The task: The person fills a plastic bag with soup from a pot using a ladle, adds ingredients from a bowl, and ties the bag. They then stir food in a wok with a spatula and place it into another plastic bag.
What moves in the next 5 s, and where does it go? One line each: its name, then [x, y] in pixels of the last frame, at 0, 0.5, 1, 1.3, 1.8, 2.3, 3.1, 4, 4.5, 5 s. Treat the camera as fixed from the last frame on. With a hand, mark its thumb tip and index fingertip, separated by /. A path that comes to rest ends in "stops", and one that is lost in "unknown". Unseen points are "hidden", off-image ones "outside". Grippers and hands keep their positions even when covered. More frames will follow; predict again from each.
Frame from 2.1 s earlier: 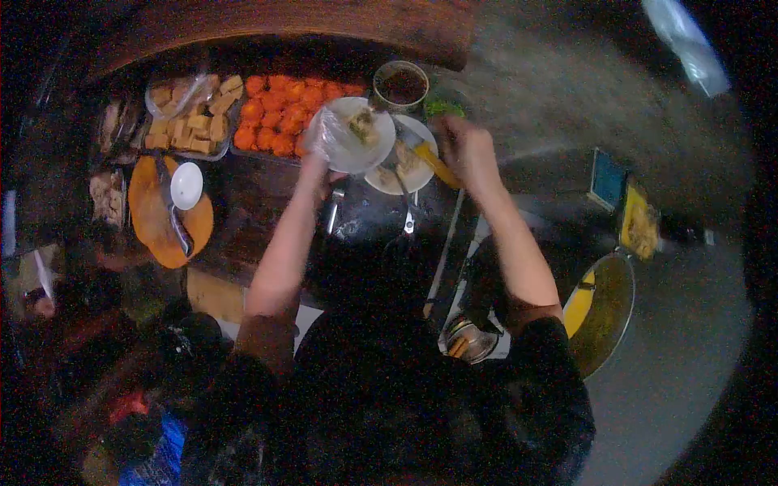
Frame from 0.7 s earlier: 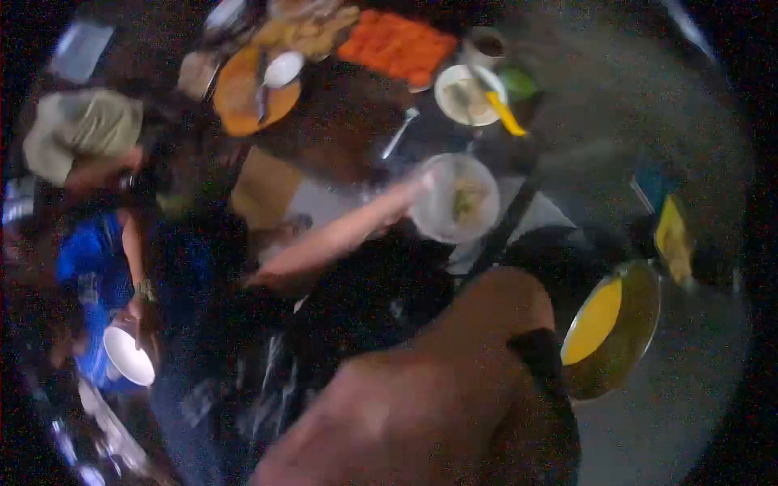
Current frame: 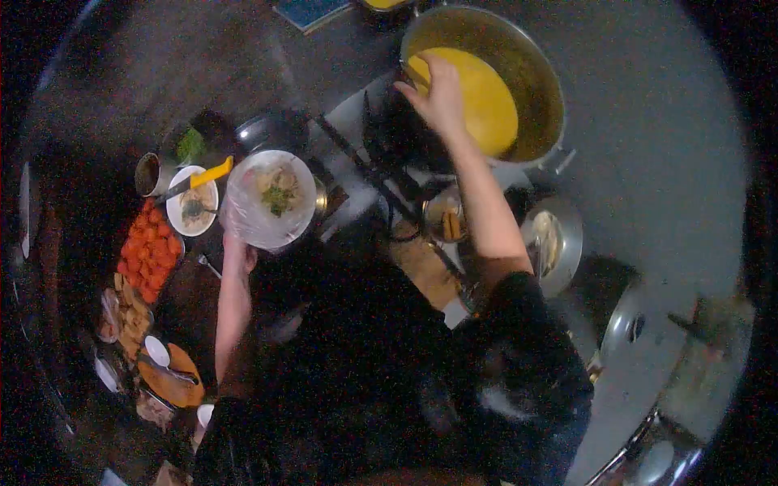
white bowl with red flower pattern: [272, 198] [352, 162] [422, 132] [389, 130] [395, 87] [436, 62] [452, 71] [467, 69] [472, 69] [477, 61]
clear plastic bag of soup: [267, 199] [348, 163] [416, 133] [381, 130] [387, 89] [426, 61] [443, 68] [458, 64] [463, 64] [467, 55]
long metal ladle: [412, 78] [530, 97] [560, 95] [575, 100] [581, 105] [616, 113] [570, 125] [594, 143] [620, 150] [605, 132]
left hand: [237, 200]/[247, 197] [310, 155]/[317, 164] [398, 112]/[385, 122] [363, 119]/[357, 132] [365, 79]/[369, 92] [411, 51]/[413, 63] [429, 68]/[430, 68] [450, 57]/[448, 64] [456, 50]/[452, 65] unknown
right hand: [408, 78]/[419, 62] [574, 86]/[569, 91] [618, 108]/[610, 105] [593, 97]/[589, 97] [611, 112]/[606, 122] [627, 147]/[624, 153] [532, 174]/[526, 158] [636, 165]/[627, 170] [688, 228]/[672, 233] [610, 137]/[605, 143]

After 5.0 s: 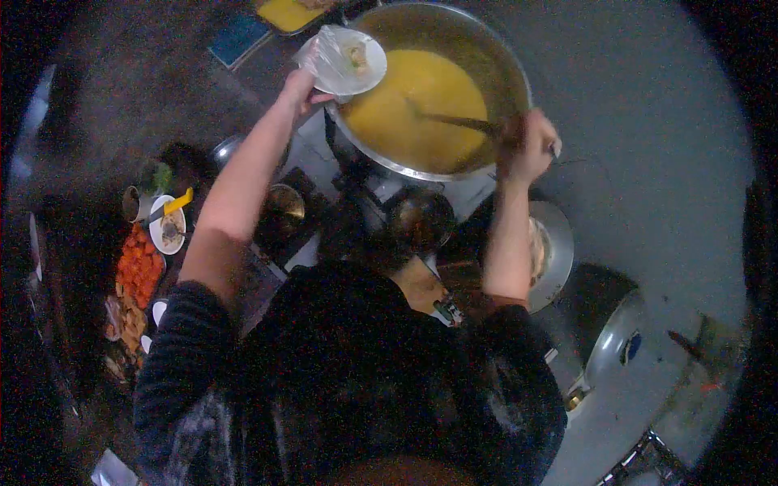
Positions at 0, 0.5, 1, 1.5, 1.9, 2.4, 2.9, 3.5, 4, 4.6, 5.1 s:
white bowl with red flower pattern: [360, 63] [363, 58] [397, 52] [381, 23] [367, 59] [388, 39] [356, 43] [382, 46] [348, 83] [267, 247] [264, 244]
clear plastic bag of soup: [342, 55] [342, 42] [372, 37] [364, 14] [351, 50] [372, 33] [338, 37] [356, 38] [271, 120] [207, 289] [208, 291]
long metal ladle: [477, 124] [569, 107] [569, 127] [493, 89] [553, 112] [573, 96] [494, 111] [541, 98] [366, 104] [199, 210] [199, 210]
right hand: [530, 121]/[525, 131] [714, 246]/[686, 254] [681, 428]/[655, 408] [587, 95]/[571, 113] [686, 258]/[653, 262] [696, 317]/[666, 311] [626, 163]/[599, 176] [683, 304]/[652, 305] [381, 64]/[386, 60] [171, 270]/[172, 271] [185, 289]/[189, 287]

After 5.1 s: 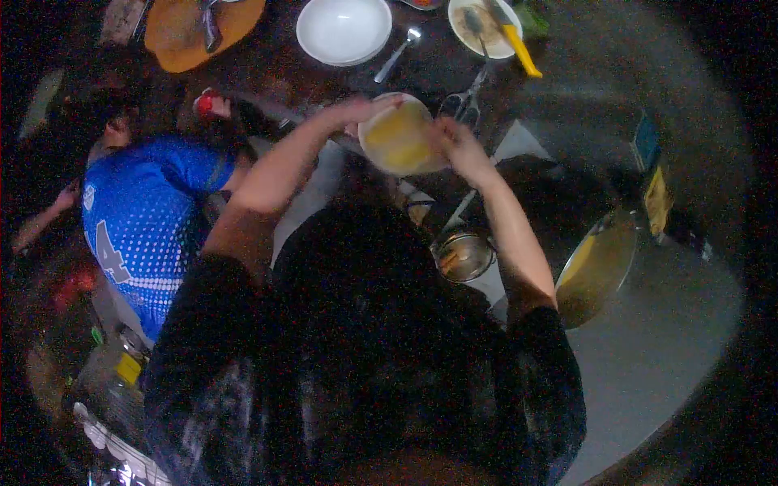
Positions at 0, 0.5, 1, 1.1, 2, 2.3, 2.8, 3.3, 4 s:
white bowl with red flower pattern: [395, 131] [448, 116] stops
clear plastic bag of soup: [400, 137] [402, 123] [386, 139] [385, 125] [401, 151] [400, 149] [422, 121] [426, 116] [480, 127]
left hand: [389, 100]/[384, 115] [393, 126]/[402, 103] [378, 142]/[365, 94] [406, 142]/[399, 109] [405, 172]/[412, 167] [395, 155]/[402, 154] [411, 110]/[418, 113] [418, 103]/[426, 105] [448, 111]/[464, 114]
right hand: [432, 128]/[429, 128] [427, 120]/[425, 102] [405, 146]/[388, 134] [398, 146]/[379, 135] [393, 134]/[400, 128] [407, 158]/[400, 163] [417, 131]/[406, 131] [445, 106]/[444, 106] [520, 116]/[522, 107]

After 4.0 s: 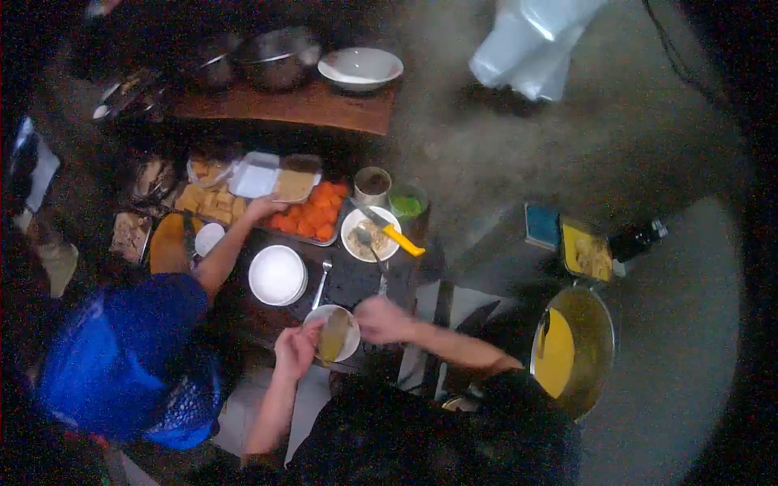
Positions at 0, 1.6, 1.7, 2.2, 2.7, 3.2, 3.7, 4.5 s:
empty clear plastic bag: hidden hidden hidden outside outside outside [233, 456] [247, 465]
pale round piece of fried food: hidden hidden hidden [482, 477] [482, 477] [482, 477] [491, 485] outside
left hand: [301, 331]/[318, 328] [176, 348]/[171, 324] [333, 289]/[340, 260] [292, 424]/[290, 395] outside outside [249, 448]/[241, 442] [256, 457]/[245, 449]
right hand: [367, 311]/[364, 303] [345, 456]/[342, 446] [328, 459]/[330, 450] outside outside outside outside outside

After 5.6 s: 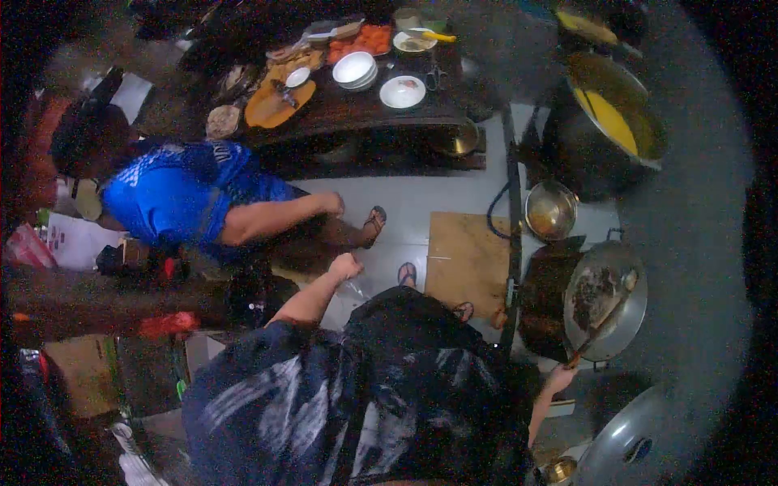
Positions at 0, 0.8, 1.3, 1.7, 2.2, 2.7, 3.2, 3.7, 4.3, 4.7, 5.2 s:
empty clear plastic bag: [354, 289] hidden hidden [334, 232] [404, 271] [371, 284] [410, 315] [437, 283] [427, 296] [470, 314] [443, 328]
wooden-handled metal spatula: [604, 321] [550, 249] [326, 76] [273, 80] hidden hidden hidden hidden hidden hidden hidden
metal tongs: outside outside outside outside outside outside outside [592, 431] [621, 392] [609, 407] [587, 454]
pale round piece of fried food: [630, 281] [545, 117] [250, 43] [246, 60] [277, 292] stops
left hand: [361, 262]/[354, 263] [393, 164]/[391, 159] [381, 93]/[388, 98] [343, 204]/[340, 196] [406, 261]/[403, 258] [371, 281]/[371, 277] [413, 299]/[419, 293] [447, 267]/[444, 263] [419, 302]/[419, 300] [473, 304]/[478, 303] [451, 298]/[452, 294]
right hand: [562, 358]/[576, 361] [490, 323]/[495, 312] [353, 100]/[352, 106] [307, 91]/[301, 93] [489, 336]/[489, 337] [491, 473]/[487, 482] [501, 478]/[498, 483] [566, 414]/[569, 417] [593, 394]/[595, 394] [585, 407]/[582, 408] [563, 438]/[565, 439]

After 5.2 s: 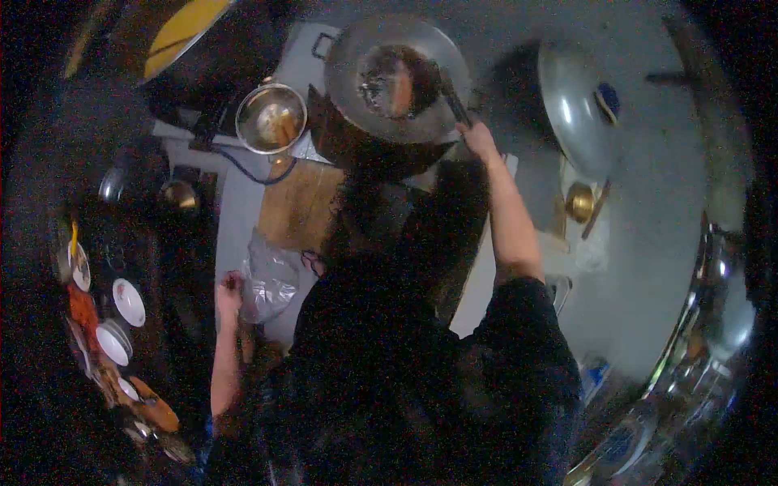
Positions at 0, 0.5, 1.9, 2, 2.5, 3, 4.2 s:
white bowl with red flower pattern: [129, 303] [129, 303] [129, 303] [129, 303] [129, 303] [129, 303] [249, 242]
empty clear plastic bag: [272, 282] hidden [360, 238] [354, 230] [305, 278] [295, 317] [208, 263]
metal tongs: [452, 97] [634, 273] hidden hidden hidden hidden hidden
left hand: [236, 275]/[236, 272] [285, 282]/[277, 273] [349, 303]/[348, 290] [348, 290]/[346, 280] [300, 309]/[297, 307] [323, 362]/[297, 366] [238, 265]/[237, 261]
right hand: [457, 125]/[463, 122] [609, 273]/[612, 273] [326, 183]/[327, 182] [321, 172]/[321, 172] [309, 315]/[305, 307] [265, 275]/[274, 267] [234, 244]/[234, 240]

